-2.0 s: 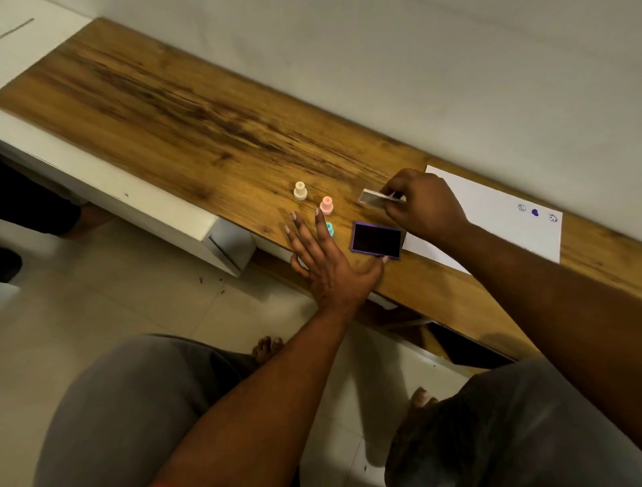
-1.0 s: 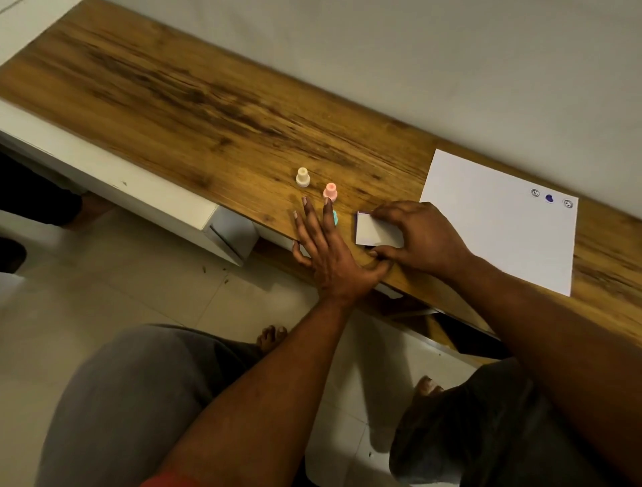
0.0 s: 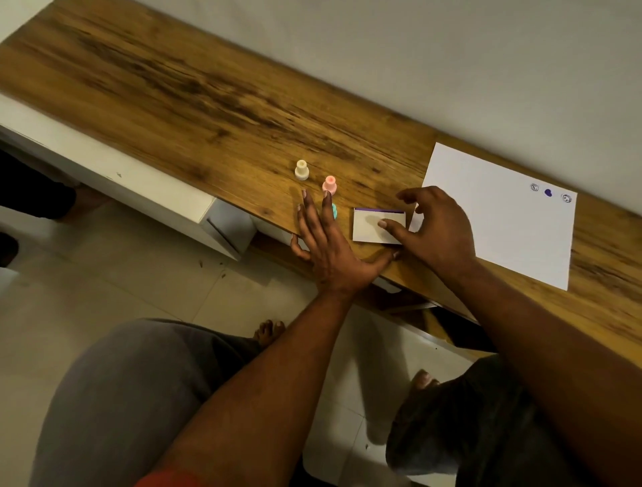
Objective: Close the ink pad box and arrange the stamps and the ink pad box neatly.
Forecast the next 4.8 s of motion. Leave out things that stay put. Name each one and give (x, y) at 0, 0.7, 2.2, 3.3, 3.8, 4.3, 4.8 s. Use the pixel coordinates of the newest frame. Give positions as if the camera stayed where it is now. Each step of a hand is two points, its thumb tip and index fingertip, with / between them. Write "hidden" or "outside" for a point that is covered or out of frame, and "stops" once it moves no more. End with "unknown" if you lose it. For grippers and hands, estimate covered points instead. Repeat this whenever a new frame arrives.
white ink pad lid: (378, 227) (381, 228) (378, 227) (397, 142) (398, 144) (397, 144) (393, 141)
purple ink pad box: (378, 224) (383, 224) (380, 224) (393, 139) (395, 142) (394, 142) (389, 140)
left hand: (394, 241)/(320, 195) (389, 250)/(344, 214) (344, 92)/(289, 48) (315, 146)/(283, 121) (311, 147)/(279, 126) (305, 146)/(276, 126) (287, 148)/(271, 131)
right hand: (378, 220)/(399, 194) (391, 221)/(406, 213) (355, 232)/(399, 197) (383, 167)/(400, 121) (387, 169)/(402, 121) (387, 154)/(403, 114) (326, 186)/(322, 172)

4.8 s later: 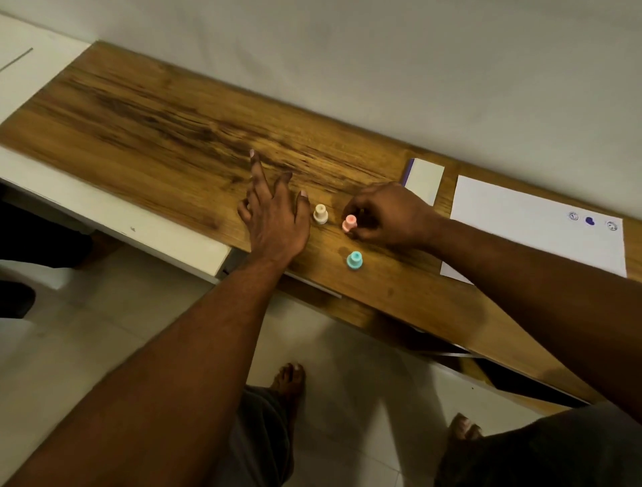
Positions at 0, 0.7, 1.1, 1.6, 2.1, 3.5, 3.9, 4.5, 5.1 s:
pink stamp: (349, 224) (400, 150) stops
teal stamp: (354, 260) (354, 260) (354, 260) (380, 170) (394, 161) (393, 167) stops
left hand: (305, 192)/(287, 175) (305, 201)/(292, 178) (304, 201)/(290, 178) (305, 200)/(291, 178) (305, 201)/(291, 179) (303, 195)/(287, 170) (307, 196)/(292, 170) (449, 295)/(465, 265) (453, 295)/(453, 272)
right hand: (349, 230)/(342, 215) (398, 159)/(405, 145) (357, 269)/(352, 234) (375, 175)/(384, 164) (385, 162)/(401, 146) (407, 194)/(438, 152) (407, 203)/(431, 160) (565, 248)/(582, 218) (603, 272)/(598, 251)

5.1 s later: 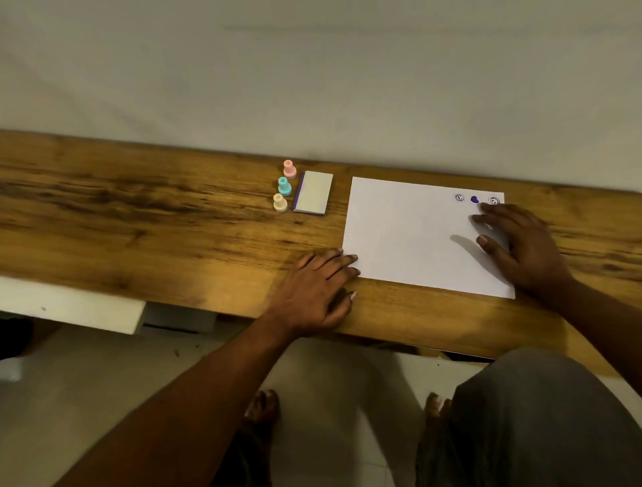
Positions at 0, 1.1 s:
right hand: (480, 235)/(476, 216) (482, 233)/(487, 207)

